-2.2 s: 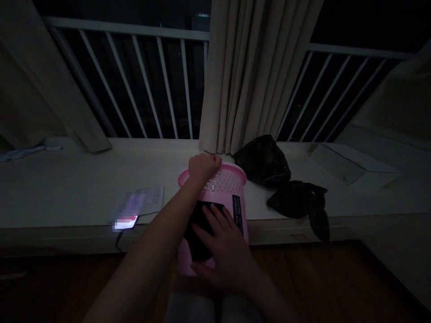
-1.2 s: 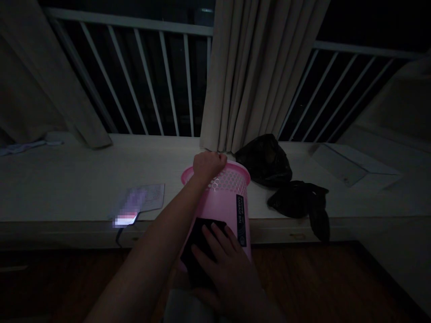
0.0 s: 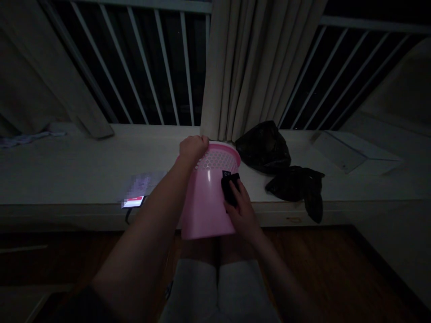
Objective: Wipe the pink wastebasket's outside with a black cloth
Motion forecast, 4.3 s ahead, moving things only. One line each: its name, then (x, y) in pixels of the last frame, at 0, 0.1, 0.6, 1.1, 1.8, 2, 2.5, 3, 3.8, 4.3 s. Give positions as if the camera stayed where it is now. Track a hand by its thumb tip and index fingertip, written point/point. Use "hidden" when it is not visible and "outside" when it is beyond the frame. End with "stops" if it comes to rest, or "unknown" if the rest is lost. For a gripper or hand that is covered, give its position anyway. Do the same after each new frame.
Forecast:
black cloth: (230, 188) (231, 187) (236, 183) (236, 178) (235, 195) (232, 202) (209, 195) (204, 188) (215, 185) (232, 182)
left hand: (205, 137)/(202, 143) (204, 137)/(201, 144) (207, 133)/(202, 138) (207, 130)/(203, 135) (215, 134)/(209, 138) (216, 135)/(210, 140) (214, 136)/(209, 143) (214, 137)/(209, 143) (220, 137)/(214, 143) (220, 138)/(214, 144)
right hand: (224, 202)/(228, 182) (224, 198)/(229, 180) (230, 188)/(235, 174) (231, 180)/(234, 168) (221, 215)/(239, 187) (224, 223)/(234, 194) (206, 215)/(201, 191) (201, 193)/(202, 191) (215, 189)/(213, 187) (240, 176)/(235, 179)

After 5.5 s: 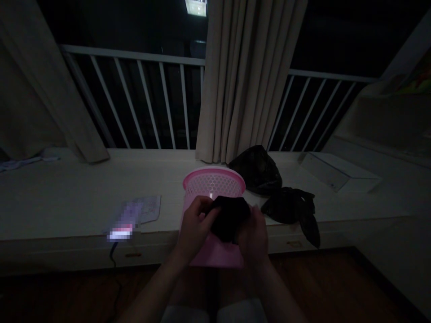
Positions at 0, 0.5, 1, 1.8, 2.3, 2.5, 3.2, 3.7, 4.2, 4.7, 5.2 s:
black cloth: (229, 217) (230, 225) (210, 226) (232, 225) (220, 227) (217, 221) (218, 221) (196, 219) (217, 238) (220, 230) (230, 243)
left hand: (220, 208)/(216, 207) (224, 221)/(220, 199) (212, 213)/(204, 215) (223, 230)/(213, 216) (212, 228)/(205, 220) (199, 226)/(193, 217) (182, 214)/(179, 212) (196, 217)/(190, 214) (227, 256)/(223, 252) (204, 236)/(207, 218) (213, 242)/(214, 242)
right hand: (252, 202)/(234, 203) (229, 211)/(231, 211) (236, 220)/(232, 221) (235, 224)/(243, 232) (228, 219)/(233, 214) (245, 208)/(249, 215) (251, 209)/(252, 208) (227, 225)/(229, 222) (233, 229)/(233, 220) (236, 248)/(243, 235) (240, 228)/(235, 223)

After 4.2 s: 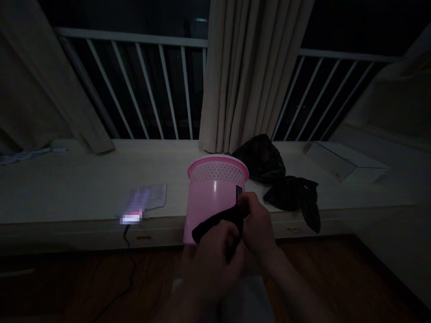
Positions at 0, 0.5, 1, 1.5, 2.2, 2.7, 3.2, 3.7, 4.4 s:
black cloth: (222, 222) (225, 215) (234, 226) (218, 226) (236, 209) (238, 215) (230, 207) (218, 216) (220, 218)
left hand: (232, 237)/(228, 234) (210, 220)/(212, 204) (219, 225)/(219, 224) (216, 204)/(209, 216) (225, 225)/(220, 221) (216, 217)/(212, 222) (201, 198)/(198, 203) (206, 198)/(204, 205) (210, 203)/(211, 204)
right hand: (237, 214)/(237, 206) (240, 230)/(247, 218) (244, 213)/(239, 208) (230, 231)/(229, 226) (240, 207)/(242, 211) (252, 203)/(256, 211) (250, 204)/(254, 209) (233, 209)/(242, 212) (239, 207)/(240, 203)

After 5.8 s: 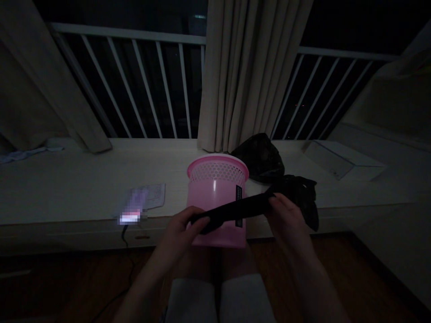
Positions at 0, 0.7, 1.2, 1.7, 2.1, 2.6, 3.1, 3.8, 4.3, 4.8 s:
black cloth: (232, 211) (224, 219) (222, 211) (224, 212) (215, 217) (223, 236) (216, 232) (225, 238) (213, 228) (219, 221)
left hand: (212, 219)/(210, 220) (203, 220)/(201, 217) (194, 211)/(193, 201) (197, 206)/(196, 203) (209, 210)/(207, 206) (211, 226)/(216, 213) (212, 227)/(212, 220) (217, 241)/(215, 232) (203, 229)/(201, 216) (209, 229)/(204, 212)
right hand: (264, 198)/(262, 200) (261, 194)/(256, 193) (261, 193)/(260, 193) (252, 193)/(253, 195) (218, 218)/(219, 213) (235, 217)/(232, 199) (219, 234)/(228, 219) (234, 236)/(235, 233) (223, 244)/(224, 245) (230, 232)/(236, 236)

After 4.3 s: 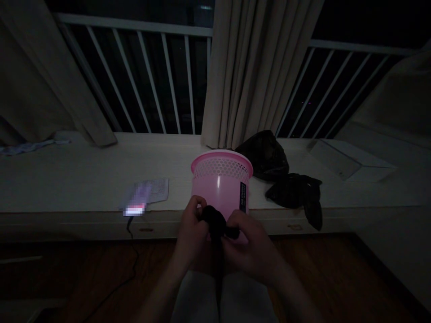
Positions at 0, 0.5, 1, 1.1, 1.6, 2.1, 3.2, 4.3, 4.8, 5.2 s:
black cloth: (218, 223) (222, 217) (225, 217) (215, 208) (229, 218) (236, 216) (231, 226) (231, 217) (231, 219) (224, 221)
left hand: (207, 224)/(205, 211) (213, 224)/(208, 208) (215, 218)/(213, 211) (210, 209)/(206, 202) (218, 215)/(219, 207) (230, 222)/(228, 214) (224, 210)/(223, 209) (231, 227)/(228, 218) (220, 219)/(218, 215) (224, 222)/(220, 214)
right hand: (227, 240)/(228, 241) (234, 228)/(240, 233) (234, 228)/(238, 239) (222, 239)/(224, 250) (238, 209)/(233, 206) (248, 205)/(247, 202) (243, 212)/(250, 213) (238, 216)/(237, 219) (237, 220)/(235, 230) (240, 226)/(232, 216)

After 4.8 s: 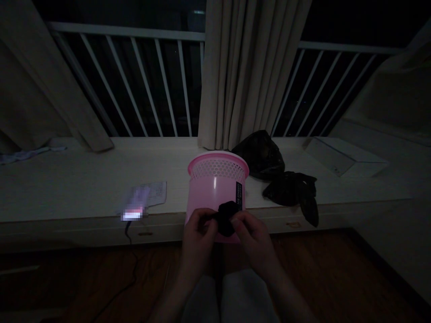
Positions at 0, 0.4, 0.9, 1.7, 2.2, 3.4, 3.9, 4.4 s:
black cloth: (227, 218) (220, 221) (219, 220) (239, 239) (225, 229) (226, 232) (221, 218) (221, 219)
left hand: (216, 219)/(215, 215) (220, 222)/(216, 214) (207, 210)/(209, 208) (230, 241)/(228, 226) (229, 232)/(227, 223) (215, 216)/(212, 219) (210, 215)/(212, 206) (210, 217)/(216, 205)
right hand: (232, 219)/(230, 229) (235, 224)/(227, 215) (240, 219)/(236, 222) (232, 225)/(248, 227) (232, 221)/(247, 227) (238, 226)/(223, 224) (235, 225)/(225, 211) (230, 232)/(220, 219)

